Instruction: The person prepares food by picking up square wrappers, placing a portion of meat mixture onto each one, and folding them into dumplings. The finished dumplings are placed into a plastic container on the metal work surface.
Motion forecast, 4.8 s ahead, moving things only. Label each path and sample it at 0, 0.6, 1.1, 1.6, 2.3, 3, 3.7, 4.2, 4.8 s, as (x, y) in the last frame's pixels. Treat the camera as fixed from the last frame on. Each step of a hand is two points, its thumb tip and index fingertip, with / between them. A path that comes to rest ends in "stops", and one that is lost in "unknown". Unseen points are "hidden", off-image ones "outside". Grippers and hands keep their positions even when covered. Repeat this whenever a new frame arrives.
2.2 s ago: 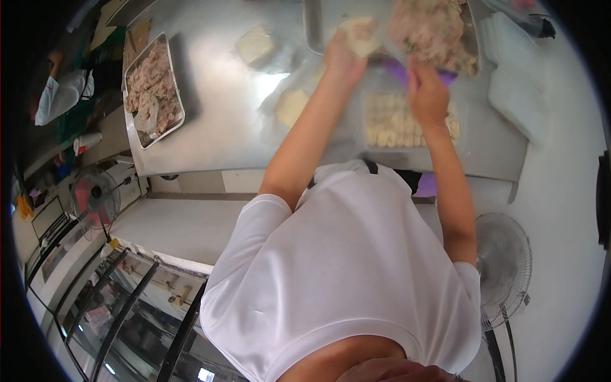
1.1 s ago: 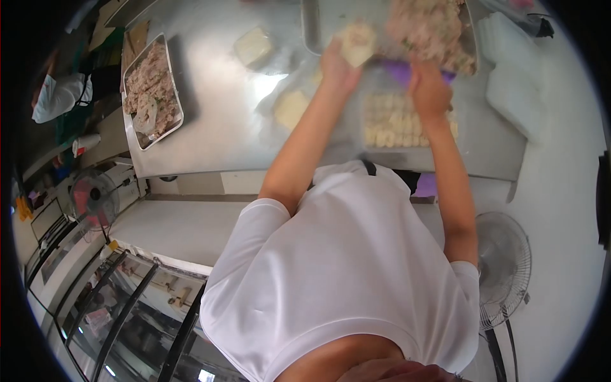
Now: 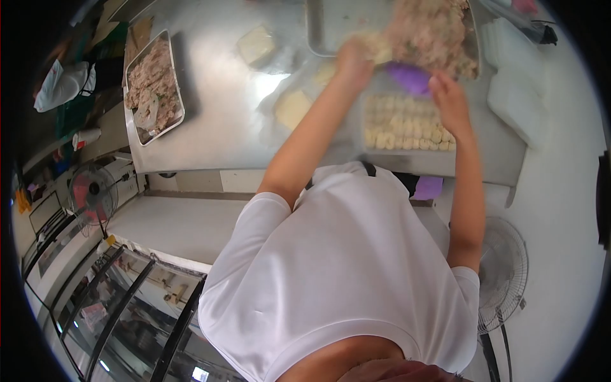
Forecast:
metal spreading knife: (420, 66) (394, 54) (399, 64) (444, 57) (469, 128) (467, 138) (468, 138) (465, 135) (442, 116)
square yellow dumpling wrapper: (372, 47) (372, 34) (366, 45) (340, 33) (371, 95) (383, 128) hidden hidden hidden
square yellow dumpling wrapper: hidden hidden hidden hidden (304, 112) (304, 112) (307, 109) (311, 105) (280, 96)
left hand: (358, 34)/(369, 32) (358, 23)/(374, 17) (381, 67)/(385, 39) (353, 25)/(368, 32) (380, 106)/(377, 102) (390, 134)/(388, 125) (310, 116)/(302, 109) (318, 110)/(308, 105) (257, 91)/(260, 90)
right hand: (432, 76)/(424, 69) (419, 76)/(414, 63) (426, 82)/(417, 67) (449, 66)/(447, 52) (469, 140)/(475, 130) (467, 153)/(473, 144) (468, 149)/(471, 141) (463, 147)/(467, 138) (445, 129)/(447, 116)

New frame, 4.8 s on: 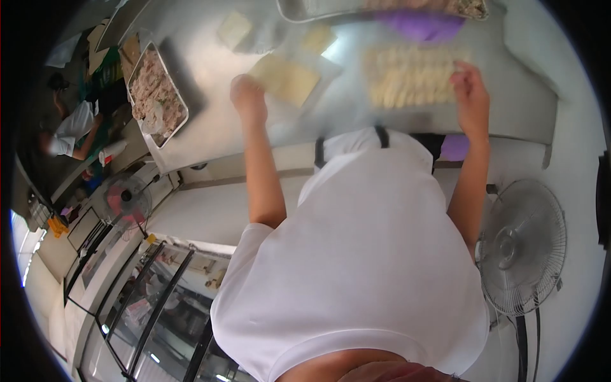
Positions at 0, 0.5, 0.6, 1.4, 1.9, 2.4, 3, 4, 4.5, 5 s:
metal spreading knife: (451, 61) (425, 42) (419, 38) (366, 10) (398, 2) outside (384, 22) (425, 28) (470, 66) (481, 75)
square yellow dumpling wrapper: (268, 74) (265, 68) (270, 75) (328, 4) (324, 3) (333, 1) (331, 22) (314, 26) (370, 66) (384, 84)
left hand: (244, 74)/(248, 72) (269, 62)/(267, 53) (270, 64)/(270, 57) (301, 3)/outside outside outside (352, 29)/(345, 5) (267, 11)/(302, 30) (375, 68)/(371, 60) (388, 97)/(386, 83)
right hand: (457, 76)/(457, 60) (451, 4)/(446, 3) outside (408, 26)/(391, 12) (414, 18)/(402, 1) (462, 14)/outside (417, 39)/(400, 17) (443, 52)/(441, 37) (475, 85)/(476, 71) (486, 100)/(489, 85)

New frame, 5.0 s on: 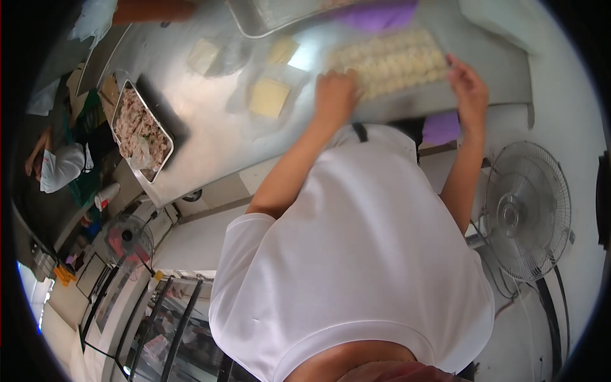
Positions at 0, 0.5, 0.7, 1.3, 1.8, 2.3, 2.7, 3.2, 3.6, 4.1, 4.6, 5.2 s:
metal spreading knife: (440, 46) (459, 60) (441, 49) (392, 36) (378, 15) outside outside (320, 1) (302, 8) (284, 15) (293, 13) (273, 14)
square yellow dumpling wrapper: (268, 97) (268, 97) (267, 93) (253, 96) (232, 81) (251, 76) (260, 62) (254, 69) (259, 26) (259, 9) (253, 55) (249, 57)
left hand: (357, 91)/(352, 77) (304, 82)/(297, 78) (279, 95)/(269, 95) (247, 86)/(246, 87) (235, 71)/(234, 68) (239, 75)/(244, 66) (247, 57)/(252, 51) (240, 66)/(245, 59) (237, 28)/(251, 11) (234, 17)/outside (234, 58)/(245, 44) (233, 58)/(242, 43)
right hand: (451, 69)/(451, 53) (461, 79)/(464, 66) (450, 68)/(451, 54) (404, 49)/(398, 37) outside outside outside outside (314, 1)/outside (324, 9)/(305, 7) outside (302, 4)/(293, 6)

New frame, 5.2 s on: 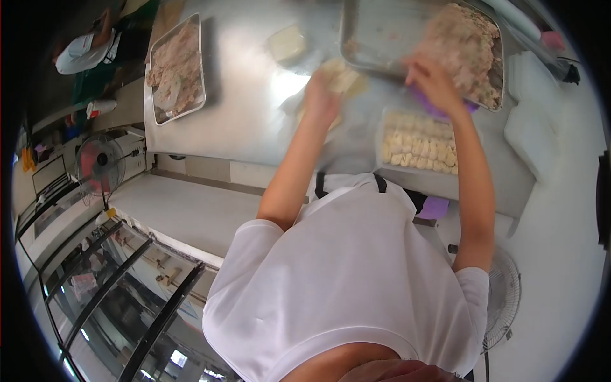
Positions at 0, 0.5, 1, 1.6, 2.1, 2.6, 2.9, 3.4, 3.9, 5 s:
metal spreading knife: (384, 59) (383, 75) (404, 85) (446, 90) (458, 149) (451, 159) (469, 166) (468, 177) (473, 162) (381, 131)
square yellow dumpling wrapper: (337, 77) (356, 62) (363, 80) (337, 71) (371, 96) (393, 133) hidden hidden hidden hidden
left hand: (321, 67)/(335, 59) (334, 50)/(358, 44) (379, 91)/(374, 76) (319, 43)/(335, 68) (368, 76)/(371, 95) (393, 141)/(397, 125) (387, 152)/(391, 141) (390, 150)/(391, 144) (334, 121)/(327, 115) (318, 107)/(315, 106)
right hand: (411, 70)/(402, 64) (417, 98)/(402, 83) (433, 115)/(418, 99) (453, 104)/(449, 91) (454, 150)/(448, 142) (437, 161)/(432, 158) (485, 185)/(482, 174) (481, 194)/(482, 181) (484, 181)/(484, 167) (379, 132)/(369, 123)

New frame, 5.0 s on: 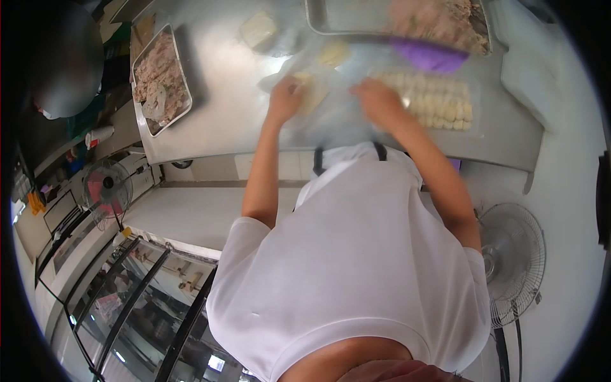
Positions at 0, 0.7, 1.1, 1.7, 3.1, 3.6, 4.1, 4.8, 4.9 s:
metal spreading knife: (368, 93) (470, 37) (445, 32) (393, 42) (439, 55) (509, 137) (502, 154) (497, 133) (494, 121)
square yellow dumpling wrapper: (304, 90) (289, 65) (315, 59) (357, 24) (326, 24) (449, 70) (476, 106) hidden hidden
left hand: (301, 83)/(298, 83) (292, 59)/(286, 54) (304, 59)/(309, 49) (332, 17)/(350, 13) (302, 5)/(324, 14) (449, 75)/(453, 74) (474, 112)/(472, 100) (398, 81)/(406, 71) (335, 81)/(341, 71)
right hand: (366, 94)/(354, 88) (494, 47)/(483, 38) (466, 35)/(457, 30) (423, 58)/(412, 49) (449, 69)/(447, 58) (504, 153)/(510, 146) (495, 171)/(500, 166) (491, 147)/(496, 141) (489, 137)/(494, 130)

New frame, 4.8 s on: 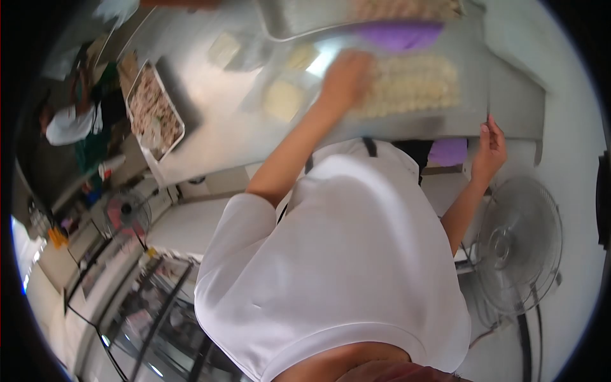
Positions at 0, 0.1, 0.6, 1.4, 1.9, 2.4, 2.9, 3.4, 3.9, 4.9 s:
metal spreading knife: (488, 105) (481, 91) (429, 56) outside (378, 16) (368, 18) (445, 29) (371, 26) (375, 36) (502, 131)
square yellow dumpling wrapper: (284, 100) (284, 100) (286, 93) (281, 70) (329, 30) (321, 17) (327, 19) (329, 21) (345, 37) (412, 65)
left hand: (364, 70)/(369, 59) (302, 85)/(305, 75) (289, 94)/(283, 95) (273, 75)/(271, 63) (295, 25)/(312, 17) (289, 11)/outside (294, 8)/(312, 3) (291, 13)/outside (353, 40)/(342, 24) (424, 72)/(426, 73)
right hand: (483, 122)/(488, 114) (479, 111)/(483, 102) (442, 76)/(442, 64) (428, 0)/(424, 2) (388, 17)/(378, 13) (393, 29)/(381, 18) (466, 41)/(460, 32) (402, 39)/(392, 23) (417, 45)/(400, 30) (503, 145)/(505, 135)

